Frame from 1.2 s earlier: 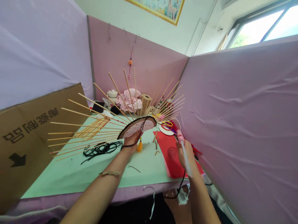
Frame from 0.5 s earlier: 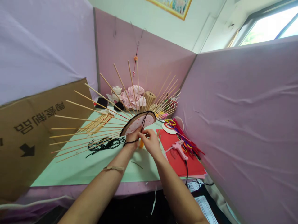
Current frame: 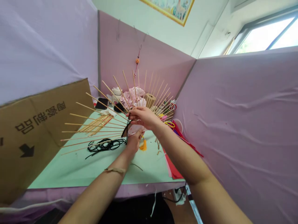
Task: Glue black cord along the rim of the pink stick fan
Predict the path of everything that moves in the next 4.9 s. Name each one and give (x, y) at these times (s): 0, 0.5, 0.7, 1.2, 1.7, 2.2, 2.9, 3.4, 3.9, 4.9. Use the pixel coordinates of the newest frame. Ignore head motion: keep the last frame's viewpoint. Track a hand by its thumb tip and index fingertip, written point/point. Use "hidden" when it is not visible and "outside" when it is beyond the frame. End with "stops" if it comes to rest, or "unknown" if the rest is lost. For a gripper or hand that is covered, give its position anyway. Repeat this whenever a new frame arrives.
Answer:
pink stick fan: (136, 126) (144, 124) (143, 124) (144, 124) (143, 125) (144, 125) stops
left hand: (144, 128)/(137, 123) (145, 130)/(143, 129) (146, 130)/(143, 129) (147, 130)/(144, 130) (147, 131)/(144, 129) (149, 132)/(146, 129) stops
right hand: (129, 111)/(131, 112) (126, 98)/(127, 100) (145, 110)/(144, 112) (154, 114)/(152, 115) (154, 117)/(151, 116) (153, 118)/(149, 113) (155, 117)/(152, 115) (153, 119)/(152, 119) (152, 118)/(150, 118) (158, 117)/(152, 111)

